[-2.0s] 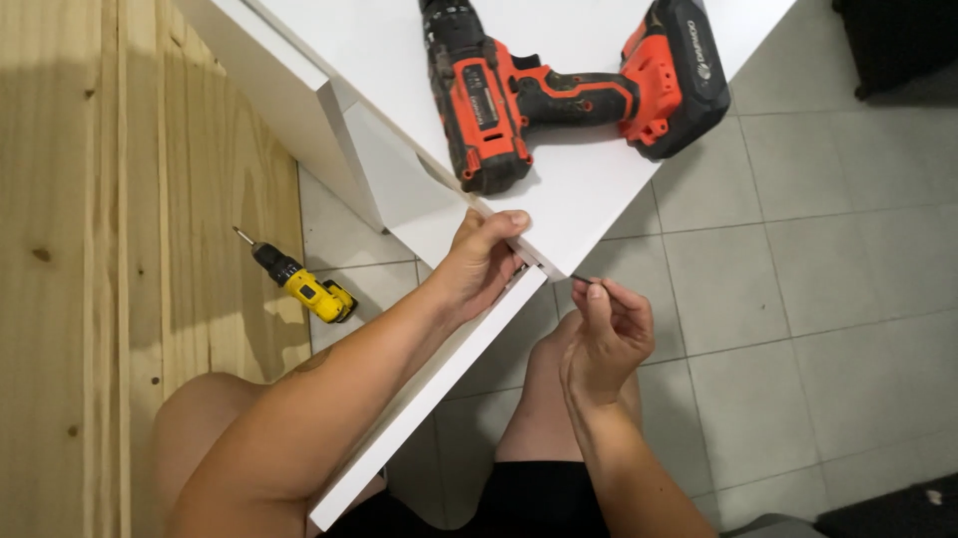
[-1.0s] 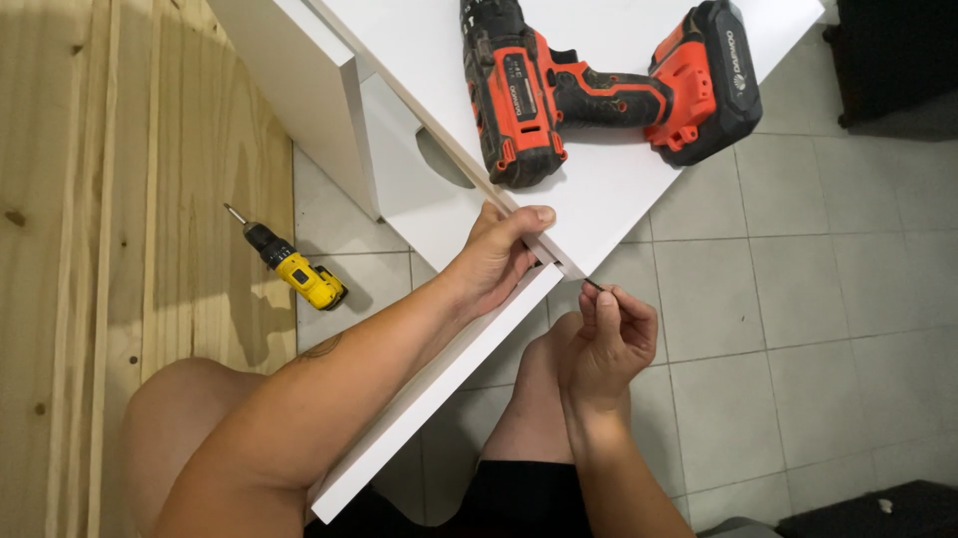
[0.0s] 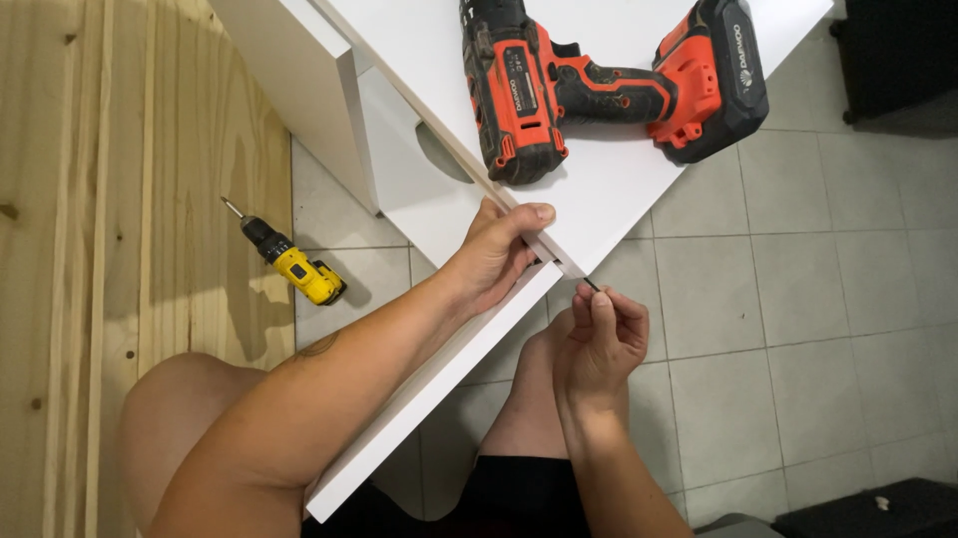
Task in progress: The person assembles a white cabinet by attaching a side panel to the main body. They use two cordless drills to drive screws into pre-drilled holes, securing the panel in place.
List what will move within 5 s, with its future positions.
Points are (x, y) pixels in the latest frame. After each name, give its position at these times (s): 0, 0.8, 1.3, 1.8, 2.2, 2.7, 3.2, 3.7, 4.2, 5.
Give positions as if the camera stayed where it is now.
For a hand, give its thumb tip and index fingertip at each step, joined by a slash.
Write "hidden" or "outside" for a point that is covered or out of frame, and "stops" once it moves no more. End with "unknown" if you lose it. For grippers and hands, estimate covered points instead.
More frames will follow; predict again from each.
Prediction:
black screw: (591, 284) (582, 284) (581, 280) (588, 282) (592, 284) (596, 287) (607, 286) (621, 290) hidden hidden
left hand: (550, 213)/(534, 197) (528, 219)/(521, 203) (524, 209)/(547, 204) (518, 215)/(536, 201) (517, 230)/(524, 198) (541, 238)/(533, 182) (551, 259)/(540, 193) (551, 246)/(548, 191) (548, 237)/(543, 190) (551, 231)/(556, 179)
right hand: (599, 298)/(609, 297) (592, 297)/(602, 297) (588, 293)/(598, 295) (581, 297)/(589, 295) (582, 293)/(565, 308) (610, 280)/(587, 318) (618, 280)/(594, 313) (626, 282)/(606, 302) (615, 281)/(607, 293) (605, 284)/(599, 302)

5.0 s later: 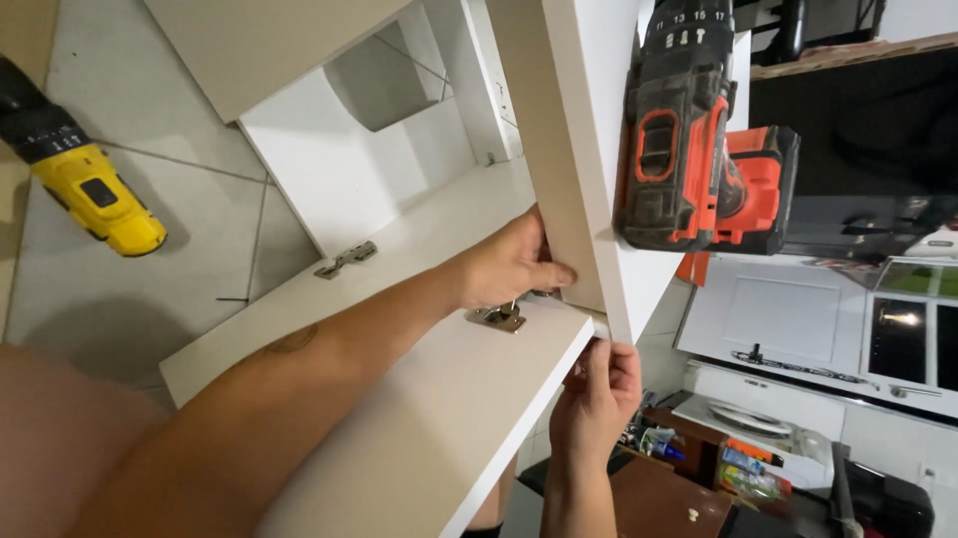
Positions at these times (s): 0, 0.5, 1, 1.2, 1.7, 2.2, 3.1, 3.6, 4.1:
yellow cordless drill: (90, 190) (90, 190) (90, 190) (90, 190) (90, 190) (90, 190) (87, 170) (868, 279) hidden
left hand: (574, 278)/(584, 220) (580, 241)/(580, 164) (588, 237)/(578, 153) (584, 238)/(583, 157) (584, 244)/(583, 162) (588, 239)/(576, 161) (412, 63)/outside (670, 152)/(639, 66) (543, 228)/(546, 166)
right hand: (609, 343)/(594, 357) (623, 347)/(655, 305) (611, 335)/(644, 300) (609, 337)/(645, 304) (610, 338)/(649, 305) (618, 290)/(653, 267) (102, 201)/(157, 166) (775, 321)/(808, 233) unknown

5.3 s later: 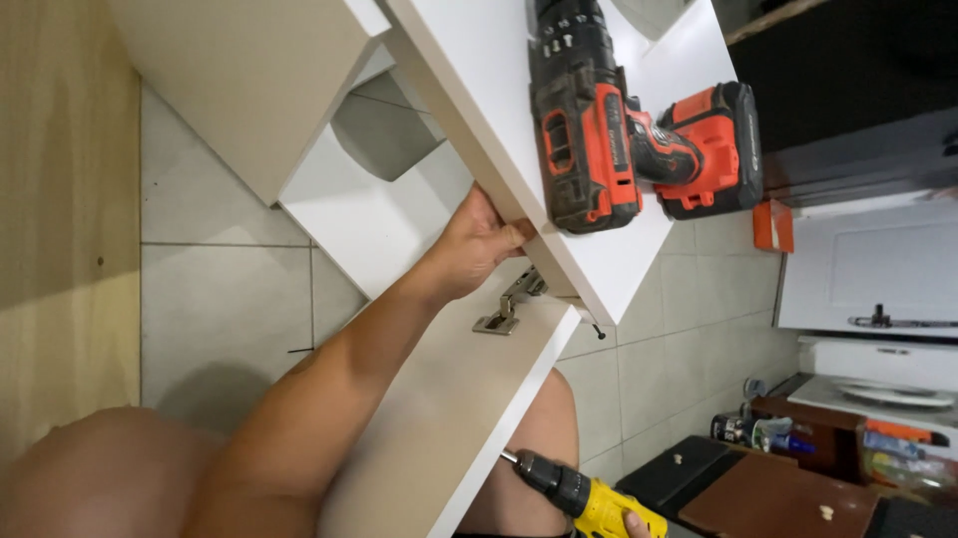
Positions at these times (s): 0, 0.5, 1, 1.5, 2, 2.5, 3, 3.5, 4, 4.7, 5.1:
yellow cordless drill: hidden hidden hidden (646, 448) (651, 458) (653, 451) (651, 459) (652, 459) (659, 454) (673, 452) (673, 450)
left hand: (533, 227)/(521, 162) (532, 227)/(527, 163) (546, 250)/(529, 166) (544, 242)/(536, 188) (542, 236)/(530, 190) (537, 232)/(524, 182) (545, 236)/(537, 183) (544, 234)/(535, 179) (550, 236)/(538, 182) (574, 263)/(533, 172) (568, 264)/(530, 183)

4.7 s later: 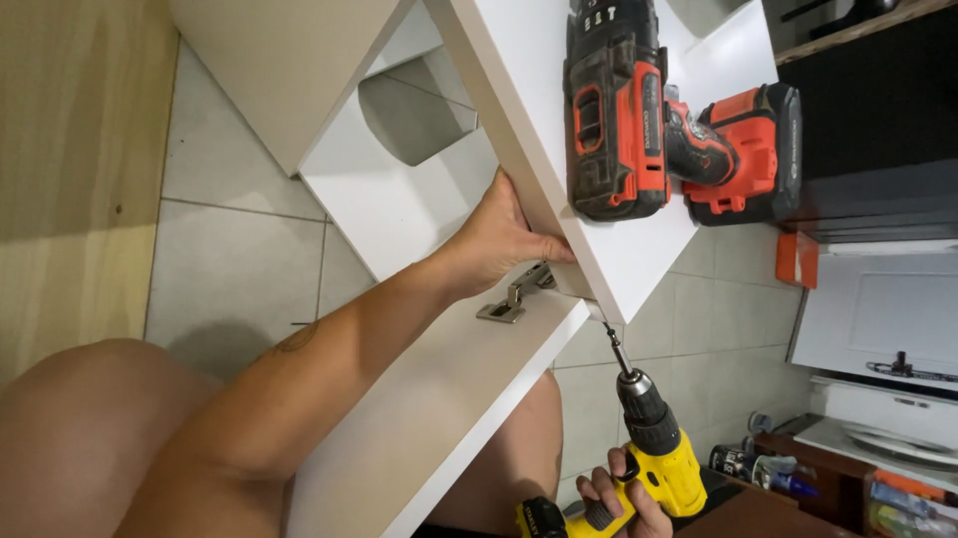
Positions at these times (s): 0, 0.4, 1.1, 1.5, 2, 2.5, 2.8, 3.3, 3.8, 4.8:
yellow cordless drill: (665, 469) (665, 467) (659, 468) (654, 467) (655, 464) (653, 464) (651, 462) (645, 455) (643, 452) (642, 447)
left hand: (583, 254)/(552, 158) (576, 255)/(548, 169) (575, 249)/(546, 161) (572, 252)/(542, 162) (582, 285)/(567, 212) (581, 286)/(574, 215) (583, 284)/(578, 217) (578, 285)/(580, 226) (580, 282)/(578, 225) (481, 126)/(535, 130)
right hand: (637, 484)/(634, 449) (634, 482)/(637, 436) (624, 474)/(622, 443) (620, 473)/(622, 431) (623, 472)/(619, 437) (618, 469)/(620, 423) (614, 467)/(615, 417) (609, 459)/(602, 434) (607, 454)/(600, 427) (609, 448)/(591, 403)

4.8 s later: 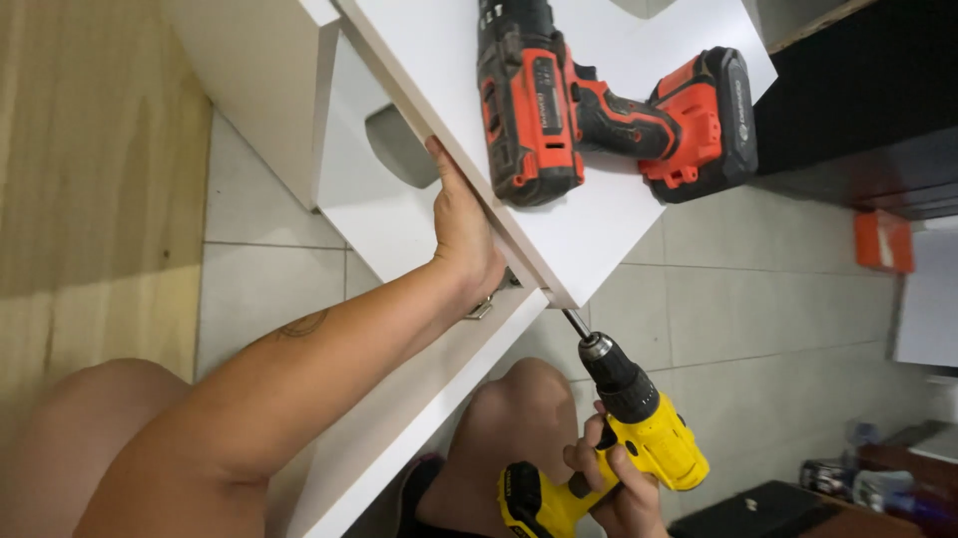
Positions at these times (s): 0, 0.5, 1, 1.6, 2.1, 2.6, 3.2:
yellow cordless drill: (656, 444) (638, 438) (657, 449) (674, 466) (707, 498) (685, 478) (687, 482)
left hand: (431, 136)/(498, 134) (427, 147)/(494, 144) (522, 226)/(542, 202) (545, 283)/(561, 256) (539, 288)/(561, 253) (540, 286)/(555, 267) (542, 283)/(565, 266)
right hand: (618, 445)/(601, 401) (604, 446)/(591, 409) (638, 459)/(614, 417) (665, 472)/(635, 432) (702, 498)/(665, 457) (677, 480)/(646, 442) (676, 483)/(648, 452)

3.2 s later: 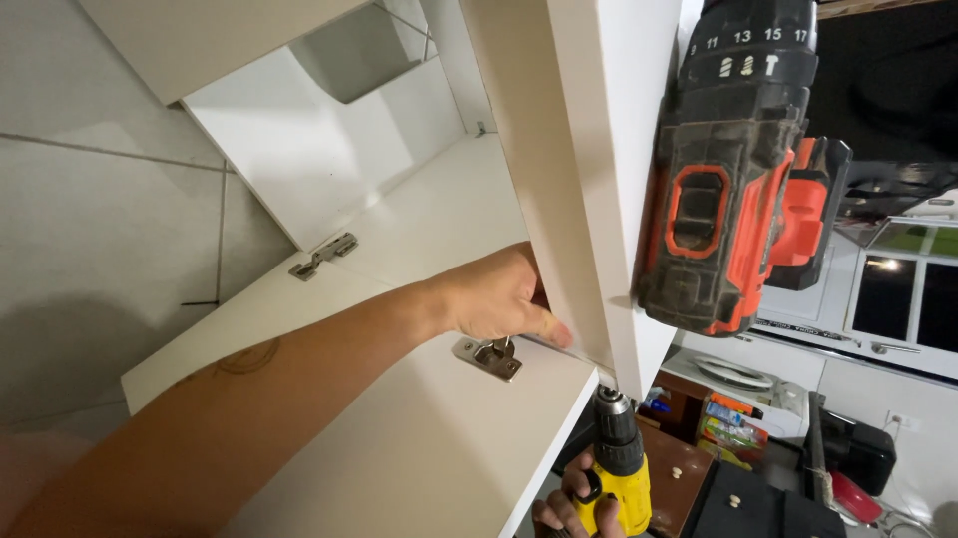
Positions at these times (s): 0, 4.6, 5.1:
black screw: (199, 303) (199, 303) (153, 265)
left hand: (569, 341)/(591, 320) (193, 306)/(198, 297) (175, 322)/(181, 289)

